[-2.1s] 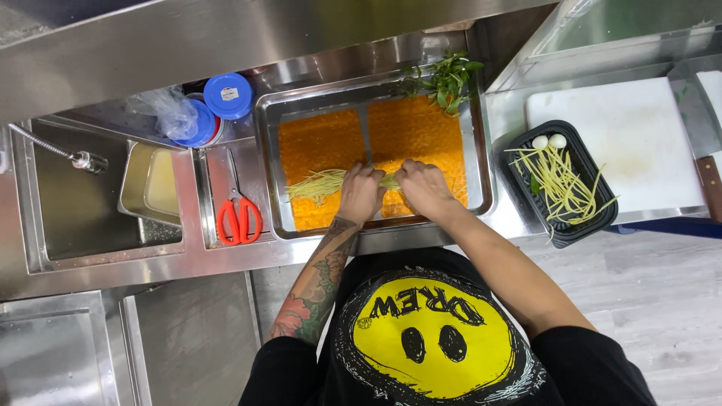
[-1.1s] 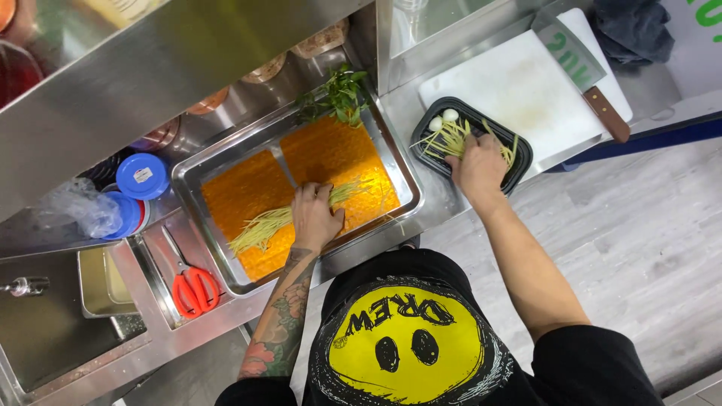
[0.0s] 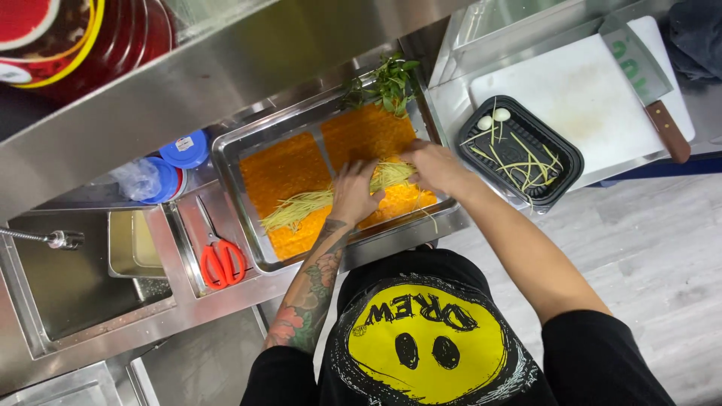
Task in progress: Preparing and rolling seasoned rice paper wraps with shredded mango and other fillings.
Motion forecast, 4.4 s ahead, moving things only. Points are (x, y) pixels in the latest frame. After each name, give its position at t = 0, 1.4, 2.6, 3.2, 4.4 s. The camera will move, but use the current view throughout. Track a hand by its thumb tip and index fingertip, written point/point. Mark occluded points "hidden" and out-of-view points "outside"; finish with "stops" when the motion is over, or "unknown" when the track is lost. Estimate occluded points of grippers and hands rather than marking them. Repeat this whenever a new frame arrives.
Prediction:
bunch of shredded green mango: (390, 175) (423, 171) (391, 176) (399, 175) (402, 178)
left hand: (383, 194)/(377, 159) (418, 183)/(410, 165) (383, 201)/(377, 163) (394, 184)/(385, 178) (393, 205)/(390, 158)
right hand: (413, 183)/(400, 162) (520, 166)/(523, 152) (429, 175)/(420, 160) (421, 185)/(423, 181) (415, 210)/(422, 199)

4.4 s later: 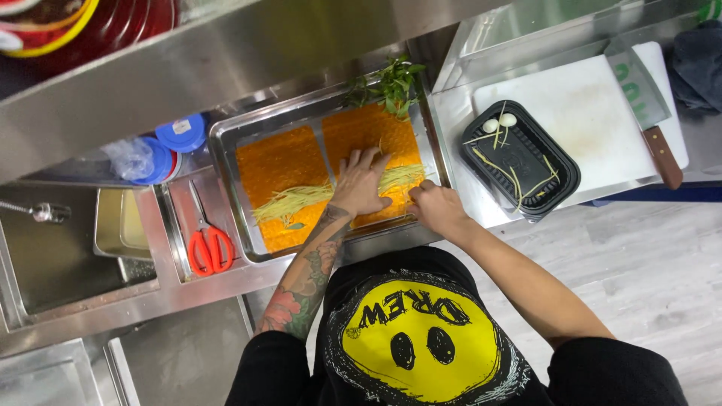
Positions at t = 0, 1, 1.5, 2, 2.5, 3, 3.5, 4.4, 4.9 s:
bunch of shredded green mango: (398, 177) (365, 187) (360, 191) (358, 193) (365, 193) (385, 182) (374, 174) (366, 185) (366, 185)
clear square jar of tan flakes: hidden (383, 30) (383, 30) hidden hidden hidden hidden (396, 54) (318, 253)
left hand: (386, 202)/(388, 155) (327, 219)/(320, 210) (290, 232)/(287, 231) (355, 248)/(354, 245) (188, 212)/(184, 211) (334, 215)/(322, 196) (365, 188)/(361, 176) (338, 233)/(317, 217) (258, 284)/(276, 247)
right hand: (408, 210)/(416, 200) (378, 196)/(386, 170) (398, 193)/(395, 186) (382, 199)/(381, 181) (379, 209)/(381, 178) (382, 149)/(384, 119) (389, 177)/(387, 169) (428, 92)/(420, 90) (367, 291)/(342, 282)

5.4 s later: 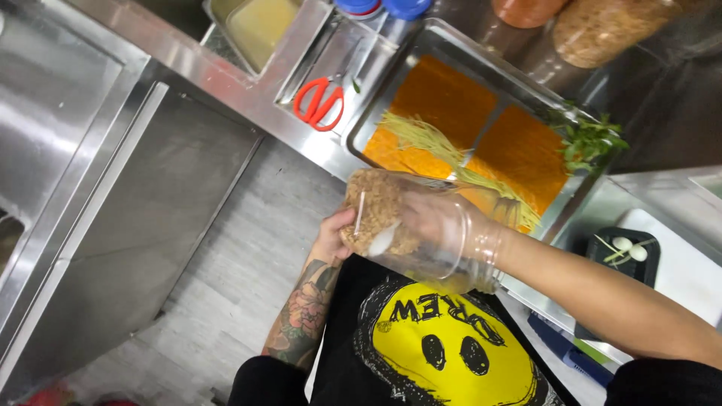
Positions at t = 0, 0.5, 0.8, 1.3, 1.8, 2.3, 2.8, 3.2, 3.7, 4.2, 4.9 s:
clear square jar of tan flakes: (420, 228) (396, 214) (383, 202) (351, 188) (332, 200) (324, 194) (321, 185) (322, 182) (338, 185) (399, 214) (390, 217)
white plastic spoon: (386, 239) (417, 203) (434, 182) (463, 148) (440, 122) (442, 130) (455, 138) (465, 140) (474, 139) (475, 159) (475, 187)
left hand: (348, 211)/(373, 192) (323, 198)/(346, 182) (316, 192)/(338, 179) (291, 199)/(307, 184) (271, 225)/(290, 208) (263, 220)/(283, 200) (261, 205)/(284, 187) (262, 202)/(287, 184) (276, 197)/(299, 184) (334, 204)/(354, 194) (337, 237)/(351, 223)
right hand: (422, 223)/(402, 210) (423, 225)/(411, 204) (430, 211)/(426, 208) (493, 158)/(486, 158) (465, 130)/(462, 128) (468, 137)/(466, 135) (481, 148)/(478, 144) (489, 153)/(487, 148) (498, 157)/(496, 151) (429, 211)/(423, 208) (510, 195)/(503, 193)

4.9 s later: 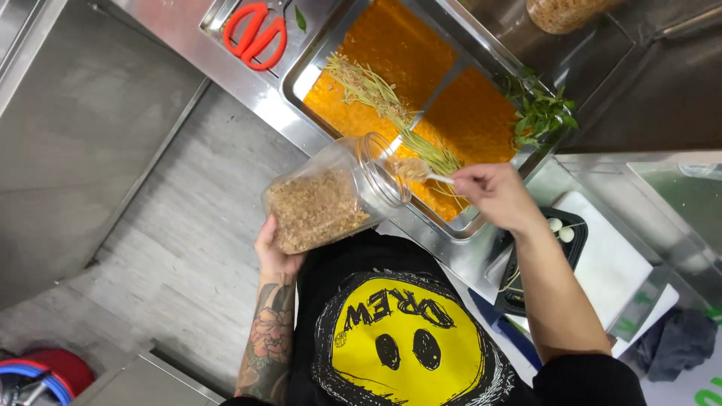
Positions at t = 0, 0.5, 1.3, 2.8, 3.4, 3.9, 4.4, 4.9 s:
clear square jar of tan flakes: (334, 195) (313, 199) (311, 190) (416, 172) (645, 76) (606, 38) (616, 45) (626, 53)
white plastic spoon: (424, 173) (443, 135) (466, 164) (620, 45) stops
round jar of fried shallots: (566, 12) (566, 12) (566, 12) (566, 12) (566, 12) (566, 12) outside (413, 118)
left hand: (271, 218)/(290, 200) (252, 233)/(274, 210) (249, 220)/(272, 197) (327, 152)/(357, 144) (256, 133)/(283, 116) (256, 161)/(274, 143) (290, 162)/(303, 143) (296, 146)/(323, 121)
right hand: (458, 186)/(451, 182) (469, 151)/(466, 148) (494, 181)/(493, 175) (444, 257)/(469, 249) (616, 103)/(632, 98) (641, 2)/outside (576, 19)/(607, 15) (428, 196)/(459, 171)

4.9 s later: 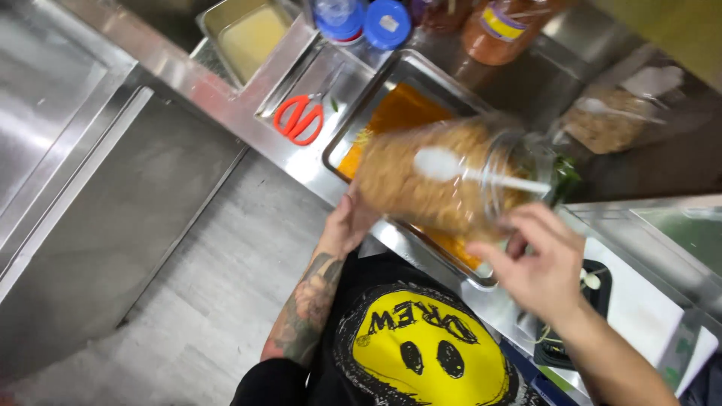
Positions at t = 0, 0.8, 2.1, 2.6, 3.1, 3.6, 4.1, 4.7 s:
round jar of fried shallots: (446, 177) (367, 249) (338, 240) (316, 265) (311, 269) (314, 265) (318, 260) (326, 256)
white plastic spoon: (463, 170) (389, 245) (414, 202) (408, 140) (415, 148) (435, 158) (448, 165) (468, 180)
left hand: (348, 202)/(367, 181) (283, 269)/(309, 244) (271, 255)/(297, 233) (258, 300)/(276, 267) (256, 303)/(273, 270) (259, 296)/(278, 263) (264, 288)/(283, 257) (273, 278)/(294, 249)
right hand: (470, 239)/(494, 219) (416, 244)/(408, 235) (432, 212)/(429, 208) (423, 147)/(423, 144) (430, 154)/(431, 152) (448, 168)/(449, 165) (461, 178)/(461, 173) (480, 194)/(480, 190)

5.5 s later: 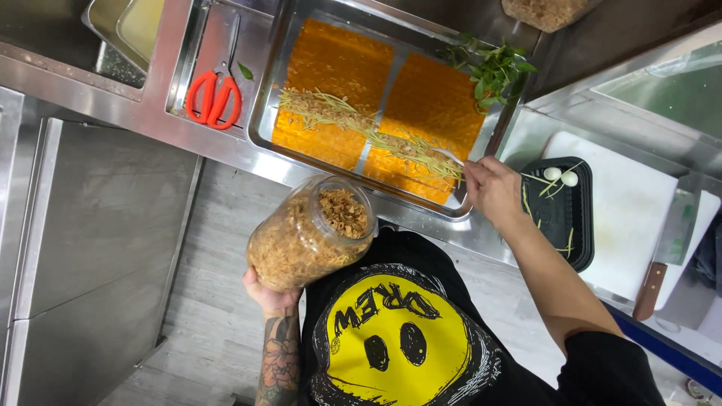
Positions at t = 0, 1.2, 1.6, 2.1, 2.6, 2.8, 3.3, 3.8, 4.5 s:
round jar of fried shallots: (311, 233) (328, 230) (317, 232) (314, 237) (323, 229) (333, 226) (387, 117) outside outside
white plastic spoon: (449, 156) (425, 152) (429, 148) (416, 143) (468, 167) (436, 191) (400, 127) hidden hidden
left hand: (248, 266)/(272, 231) (265, 257)/(288, 230) (256, 264)/(280, 235) (254, 270)/(276, 240) (261, 255)/(284, 226) (267, 249)/(291, 219) (291, 139)/(318, 114) (255, 197)/(264, 179) (271, 235)/(268, 223)
right hand: (468, 170)/(466, 164) (446, 161)/(444, 155) (449, 160)/(448, 153) (435, 152)/(432, 147) (492, 181)/(487, 174) (469, 206)/(461, 200) (420, 180)/(449, 155) outside outside

